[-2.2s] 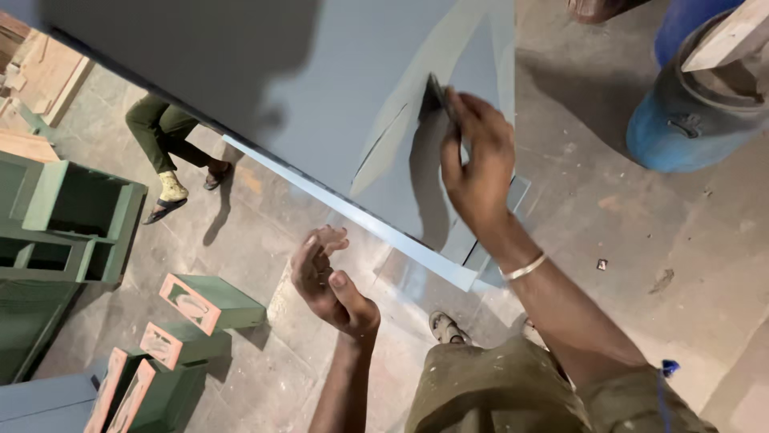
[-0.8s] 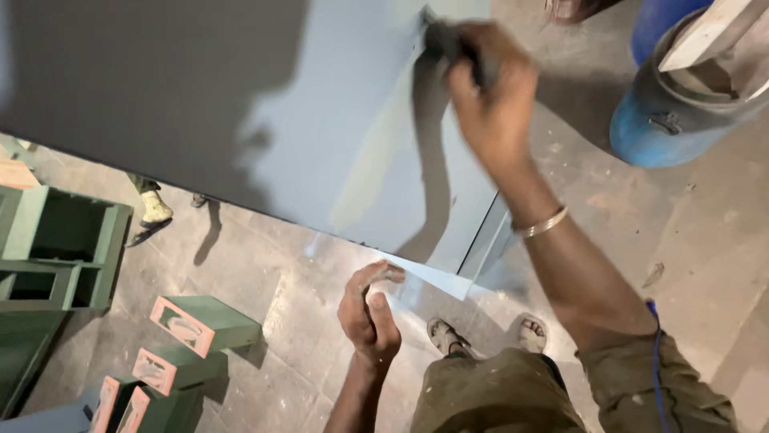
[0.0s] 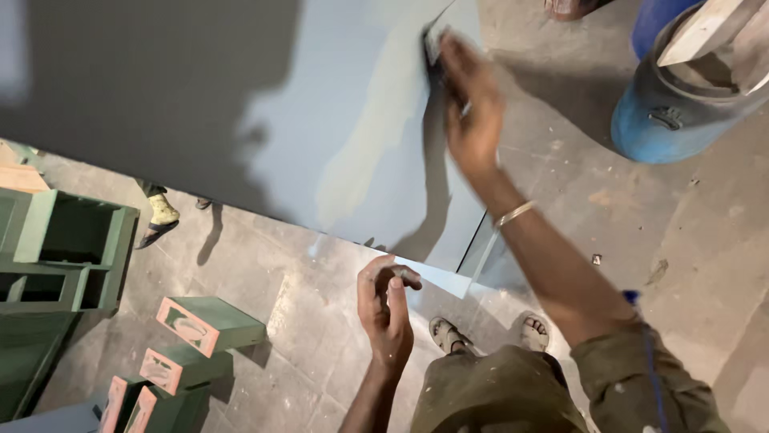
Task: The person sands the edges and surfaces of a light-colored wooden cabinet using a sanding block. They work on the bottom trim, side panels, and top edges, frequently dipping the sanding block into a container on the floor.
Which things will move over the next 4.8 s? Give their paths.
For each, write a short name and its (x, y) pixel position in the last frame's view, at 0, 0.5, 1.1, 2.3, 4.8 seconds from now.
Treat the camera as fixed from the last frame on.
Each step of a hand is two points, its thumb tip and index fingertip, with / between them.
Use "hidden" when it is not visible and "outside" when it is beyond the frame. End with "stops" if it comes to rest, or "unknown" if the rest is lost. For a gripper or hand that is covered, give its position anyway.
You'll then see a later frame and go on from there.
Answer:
flat metal scraper with black grip: (437, 55) (466, 29) (378, 236) (510, 256) (468, 204)
left hand: (394, 280)/(392, 260) (423, 267)/(425, 250) (416, 268)/(422, 260) (447, 283)/(460, 278) (417, 239)/(422, 230)
right hand: (456, 95)/(443, 51) (471, 50)/(469, 17) (420, 253)/(397, 227) (511, 259)/(514, 264) (473, 203)/(472, 208)

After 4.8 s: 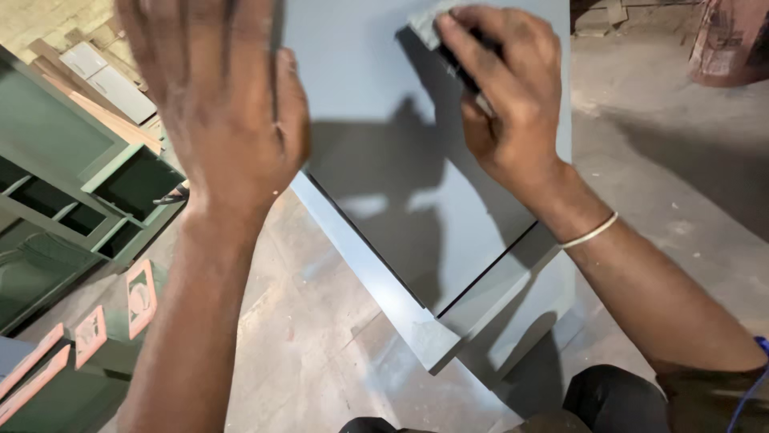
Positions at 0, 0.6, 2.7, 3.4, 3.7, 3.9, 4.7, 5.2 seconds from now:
flat metal scraper with black grip: (447, 46) (458, 19) outside outside (479, 24) (495, 44) (550, 112) (368, 86)
left hand: (265, 53)/outside (261, 47)/(243, 18) outside outside outside outside (218, 117)/(230, 74) (221, 99)/(285, 64)
right hand: (472, 78)/(448, 27) (464, 27)/outside outside (492, 21)/outside outside outside (538, 118)/(530, 119) (417, 128)/(362, 80)

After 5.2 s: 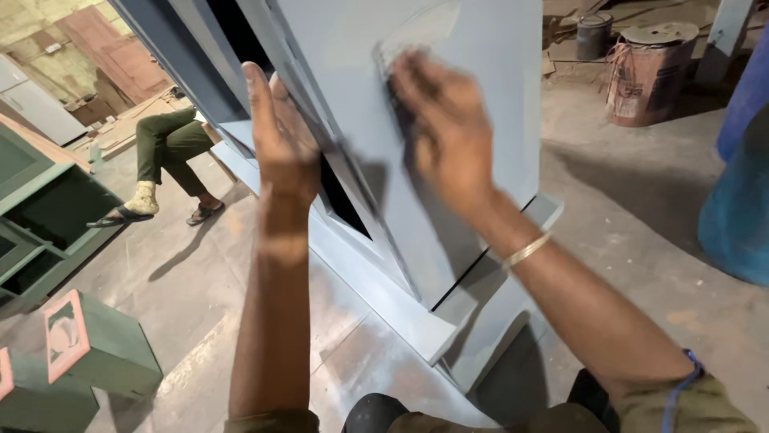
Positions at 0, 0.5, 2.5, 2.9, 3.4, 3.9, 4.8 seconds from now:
flat metal scraper with black grip: (396, 75) (461, 28) (502, 8) (568, 11) (488, 29) outside (553, 53)
left hand: (257, 76)/(312, 54) (249, 76)/(313, 50) (401, 9)/outside (404, 10)/outside (413, 11)/outside (409, 9)/outside (406, 4)/outside
right hand: (432, 118)/(397, 66) (458, 44)/(462, 28) (511, 30)/(510, 3) (563, 15)/(562, 13) (510, 61)/(501, 35) outside (556, 79)/(552, 44)

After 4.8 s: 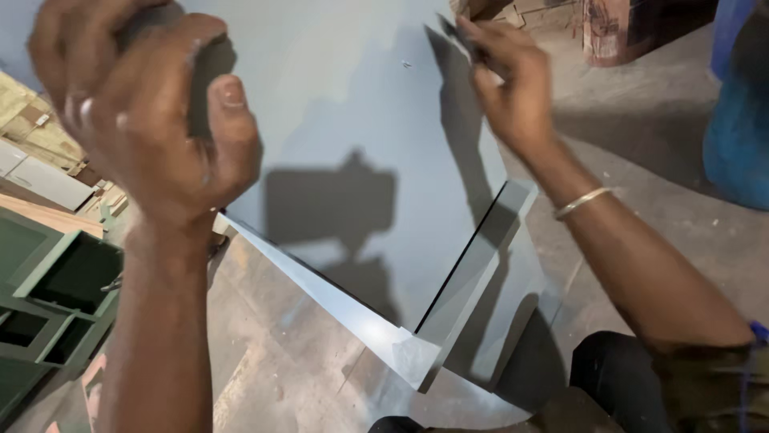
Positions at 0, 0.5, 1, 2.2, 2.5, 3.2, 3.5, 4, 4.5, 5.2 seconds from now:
flat metal scraper with black grip: (469, 43) (468, 42) (472, 158) (399, 252) (338, 40) outside outside outside outside (226, 28)
right hand: (481, 69)/(464, 34) (475, 59)/(468, 33) (468, 170)/(446, 151) (405, 250)/(399, 245) (329, 70)/(333, 24) outside outside outside outside (215, 40)/(227, 40)

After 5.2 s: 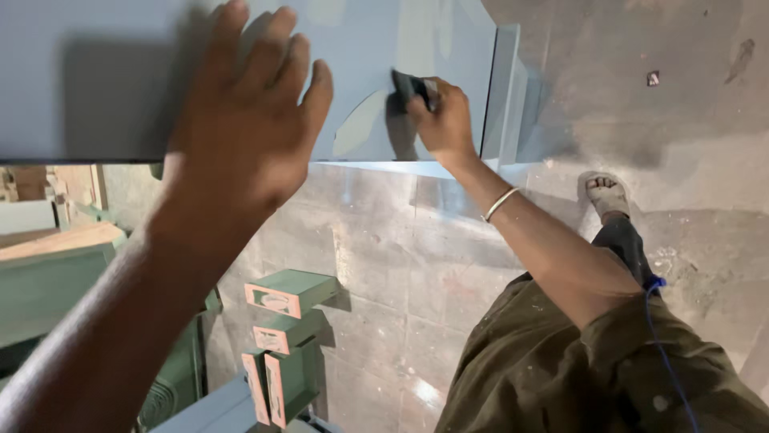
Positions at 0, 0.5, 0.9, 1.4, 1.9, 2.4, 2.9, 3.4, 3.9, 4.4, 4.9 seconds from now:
flat metal scraper with black grip: (412, 89) (424, 162) (451, 170) (446, 154) (395, 191) (497, 170) (482, 141) (486, 154) (447, 173) (432, 174) (443, 149)
left hand: (302, 116)/(306, 71) (345, 73)/(352, 51) (364, 96)/(372, 71) (386, 91)/(397, 68) (402, 100)/(421, 75) (485, 93)/(498, 79) (494, 88)/(507, 71) (495, 92)/(506, 76) (497, 76)/(504, 62) (477, 61)/(476, 40) (475, 51)/(472, 32)
right hand: (416, 99)/(411, 93) (425, 161)/(419, 160) (446, 166)/(440, 164) (438, 162)/(436, 147) (413, 184)/(408, 168) (495, 172)/(494, 174) (483, 159)/(482, 138) (485, 157)/(485, 163) (457, 175)/(455, 161) (442, 185)/(438, 156) (449, 164)/(444, 152)

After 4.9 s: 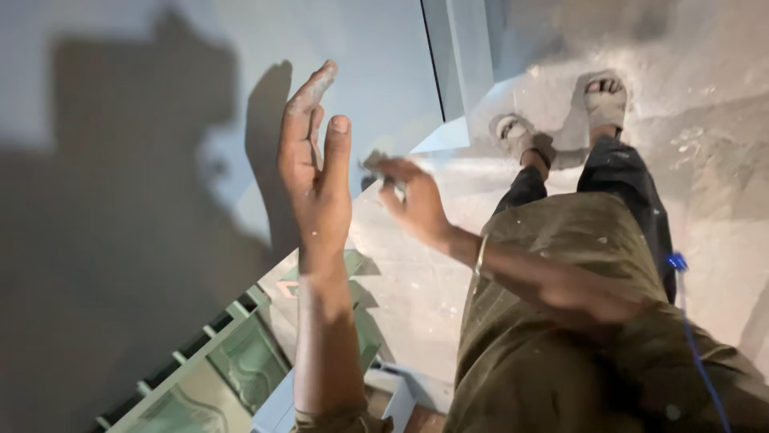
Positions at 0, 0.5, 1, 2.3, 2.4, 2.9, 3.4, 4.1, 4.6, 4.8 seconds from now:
flat metal scraper with black grip: (380, 168) (64, 223) hidden hidden hidden hidden hidden hidden hidden hidden
left hand: (335, 118)/(325, 80) (92, 405)/(34, 355) outside unknown
right hand: (393, 184)/(382, 170) (69, 228)/(52, 207) unknown

